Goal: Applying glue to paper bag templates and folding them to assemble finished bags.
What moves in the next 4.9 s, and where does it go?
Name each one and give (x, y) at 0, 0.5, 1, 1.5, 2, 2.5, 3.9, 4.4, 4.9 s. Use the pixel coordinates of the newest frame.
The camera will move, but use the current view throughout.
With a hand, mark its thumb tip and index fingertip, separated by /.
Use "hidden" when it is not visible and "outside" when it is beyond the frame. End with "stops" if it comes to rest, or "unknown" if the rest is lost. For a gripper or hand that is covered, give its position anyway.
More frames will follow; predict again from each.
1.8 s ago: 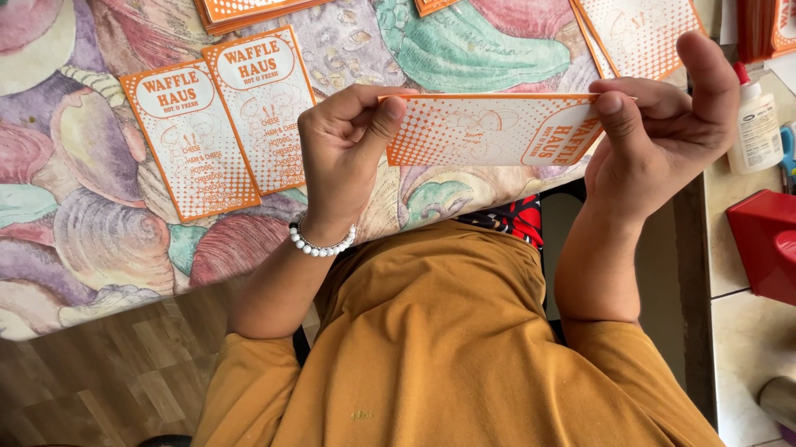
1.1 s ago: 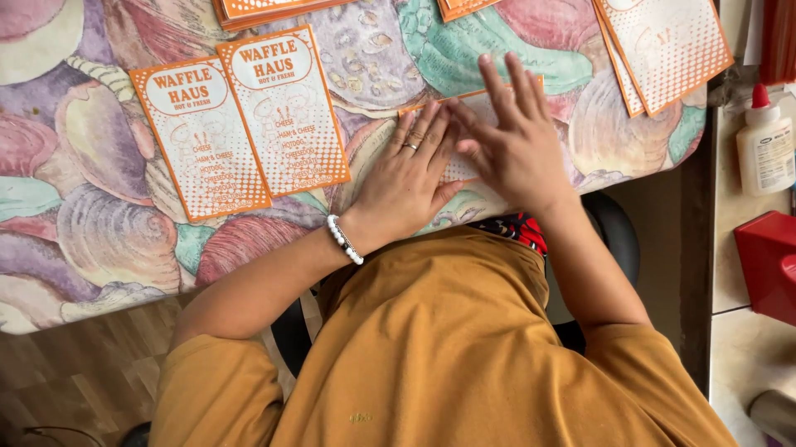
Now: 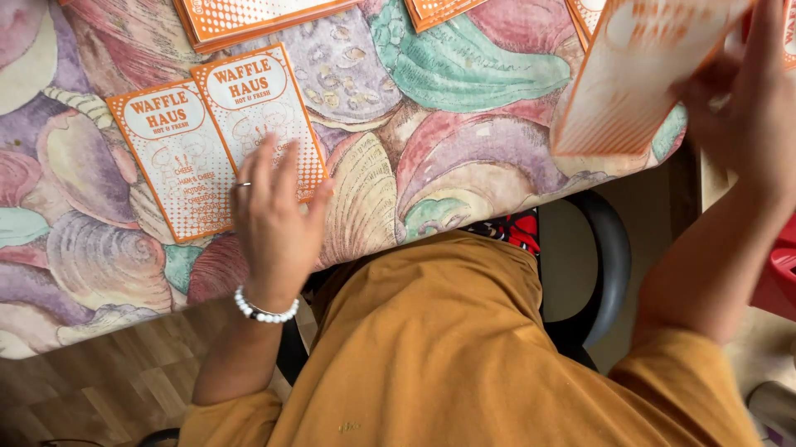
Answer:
orange and white Waffle Haus paper bag: (634, 68) (642, 35) (646, 30) (647, 46) (632, 95) stops
orange and white Waffle Haus paper bag: (259, 124) (268, 138) (270, 141) (266, 136) (415, 122) (409, 137) (479, 115) (483, 105) (479, 104)
white glue bottle with red cap: (753, 146) (753, 146) (753, 146) (753, 146) (753, 146) (753, 146) outside (524, 190) (484, 198)
left hand: (335, 181)/(305, 147) (345, 199)/(327, 181) (340, 207)/(327, 194) (328, 200)/(325, 193) (386, 188)/(360, 175) (379, 242)/(391, 201) (439, 185)/(468, 150) (442, 194)/(465, 134) (441, 198)/(467, 132)
right hand: (685, 85)/(738, 25) (677, 8)/outside (587, 77)/(597, 51) (648, 79)/(656, 34) (410, 221)/(408, 182) (456, 222)/(443, 191) outside (523, 192)/(555, 186) (470, 204)/(512, 173)

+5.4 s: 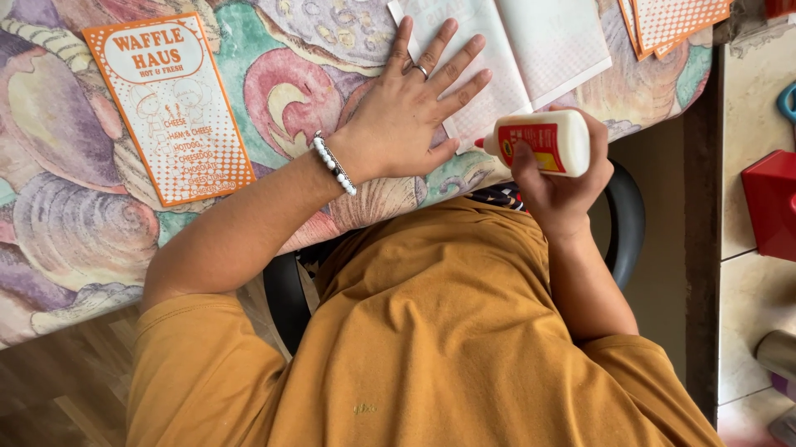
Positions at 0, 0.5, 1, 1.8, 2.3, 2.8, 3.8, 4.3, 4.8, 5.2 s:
orange and white Waffle Haus paper bag: (507, 43) (508, 44) (510, 45) (512, 45) (512, 47) (513, 46) (505, 96) (430, 54) (434, 59) (434, 64)
white glue bottle with red cap: (537, 142) (528, 151) (529, 148) (561, 139) (581, 134) (619, 119) (738, 131) (678, 97) (491, 158) (483, 163)
left hand: (463, 144)/(492, 73) (461, 143)/(492, 73) (464, 145)/(494, 71) (462, 143)/(494, 72) (461, 144)/(494, 72) (460, 144)/(492, 73) (461, 164)/(510, 151) (462, 113)/(484, 72) (428, 152)/(456, 95) (425, 157)/(441, 86)
right hand: (519, 143)/(558, 116) (512, 151)/(554, 123) (520, 144)/(562, 118) (557, 133)/(601, 114) (572, 128)/(613, 112) (612, 111)/(658, 102) (758, 131)/(788, 131) (667, 95)/(729, 74) (468, 162)/(504, 132) (462, 163)/(501, 134)

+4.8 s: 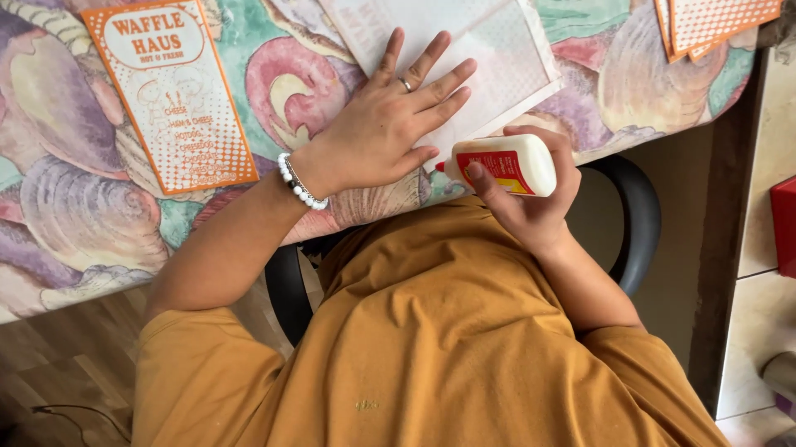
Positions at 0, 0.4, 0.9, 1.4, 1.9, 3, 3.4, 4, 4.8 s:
orange and white Waffle Haus paper bag: (448, 52) (448, 57) (451, 59) (448, 62) (451, 65) (452, 68) (452, 65) (454, 61) (434, 51)
white glue bottle with red cap: (500, 165) (487, 169) (477, 178) (508, 159) (537, 143) (611, 115) (603, 115) (649, 96) (700, 116)
left hand: (436, 150)/(469, 92) (433, 155)/(454, 82) (435, 161)/(453, 83) (430, 157)/(453, 83) (429, 160)/(453, 82) (431, 159)/(454, 81) (431, 158)/(455, 79) (433, 158)/(456, 79) (389, 25)/outside
right hand: (476, 166)/(517, 136) (470, 165)/(514, 138) (464, 172)/(510, 145) (497, 151)/(544, 127) (530, 128)/(579, 116) (611, 93)/(672, 90) (606, 94)/(666, 92) (647, 77)/(722, 77) (693, 134)/(716, 130)

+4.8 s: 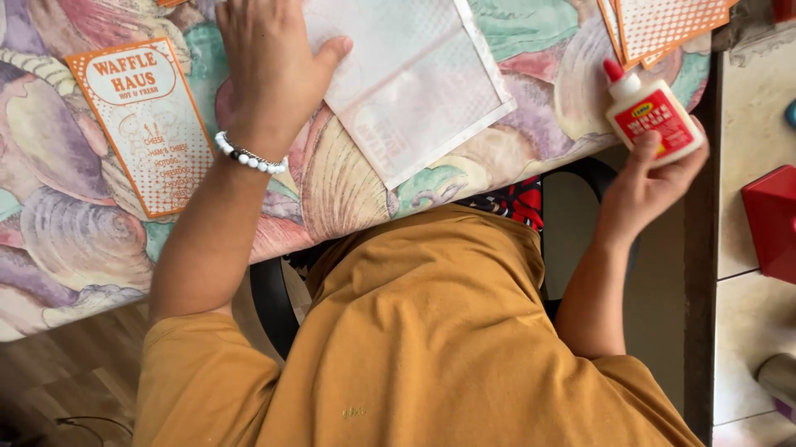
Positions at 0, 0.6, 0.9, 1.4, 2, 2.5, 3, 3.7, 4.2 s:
orange and white Waffle Haus paper bag: (392, 68) (436, 102) (452, 131) (479, 118) (467, 133) (460, 154) (429, 156) (448, 90) (442, 104)
left hand: (347, 47)/outside (360, 96)/(364, 91) (411, 135)/(402, 111) (455, 138)/(441, 93) (423, 121)/(414, 101) (423, 151)/(425, 133) (341, 131)/(342, 104) (319, 88)/(325, 71) (302, 90)/(314, 77)
right hand: (655, 135)/(680, 129) (688, 170)/outside (635, 187)/(758, 186) (535, 136)/(644, 57) (522, 106)/outside (460, 183)/(489, 103) (484, 146)/(521, 17) (567, 58)/outside (563, 46)/outside

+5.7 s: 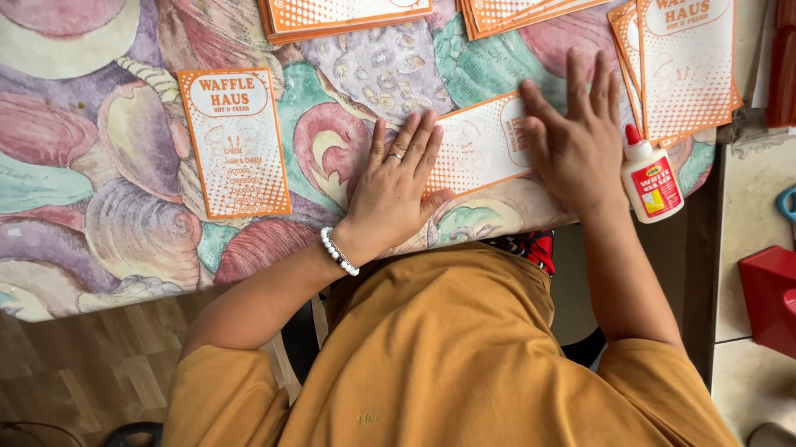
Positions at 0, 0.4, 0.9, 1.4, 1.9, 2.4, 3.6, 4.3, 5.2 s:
orange and white Waffle Haus paper bag: (475, 147) (480, 148) (489, 164) (504, 180) (600, 112) (660, 104) stops
orange and white Waffle Haus paper bag: (234, 143) (234, 143) (234, 143) (234, 143) (234, 143) (236, 152) (477, 126) (497, 120) (517, 105)
white glue bottle with red cap: (649, 179) (649, 179) (649, 179) (649, 179) (649, 179) (649, 179) (649, 179) (649, 179) (693, 197)
left hand: (456, 192)/(442, 127) (450, 189)/(446, 131) (498, 267)/(495, 215) (468, 266)/(483, 228) (353, 212)/(332, 180) (285, 195)/(263, 182) (439, 184)/(403, 120) (484, 169)/(515, 143) (479, 178)/(519, 130)
right hand: (523, 121)/(519, 81) (527, 129)/(526, 90) (511, 204)/(587, 155) (511, 232)/(575, 182) (659, 150)/(684, 108) (729, 85)/(777, 63) (553, 152)/(584, 121) (613, 217)/(673, 177) (692, 209)/(695, 178)

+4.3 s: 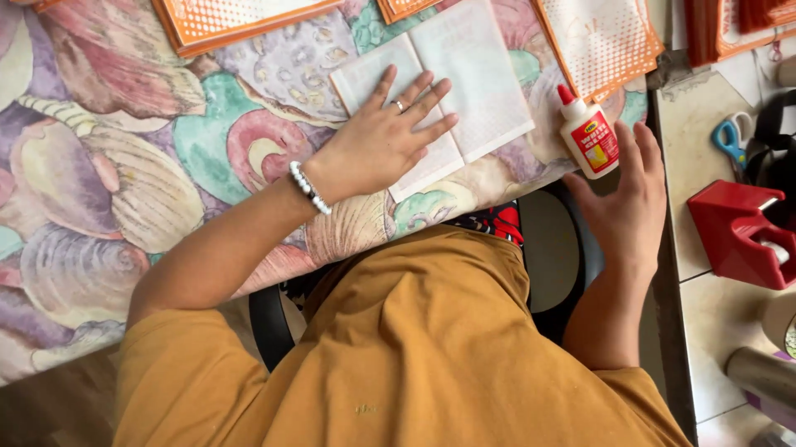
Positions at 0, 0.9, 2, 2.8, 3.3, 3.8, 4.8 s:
orange and white Waffle Haus paper bag: (435, 97) (452, 79) (453, 80) (459, 85) (463, 88) (464, 93) (463, 98)
white glue bottle with red cap: (590, 137) (632, 143) (474, 170) (494, 168) (509, 160) (529, 154) (496, 167)
left hand: (431, 148)/(458, 117) (429, 158)/(460, 103) (420, 165)/(457, 98) (419, 163)/(458, 98) (420, 162)/(457, 100) (413, 163)/(453, 102) (418, 164)/(451, 102)
right hand: (567, 175)/(616, 125) (633, 153)/(632, 122) (445, 167)/(480, 158) (468, 158)/(497, 167) (485, 150)/(509, 156) (508, 143)/(529, 148) (475, 158)/(492, 159)

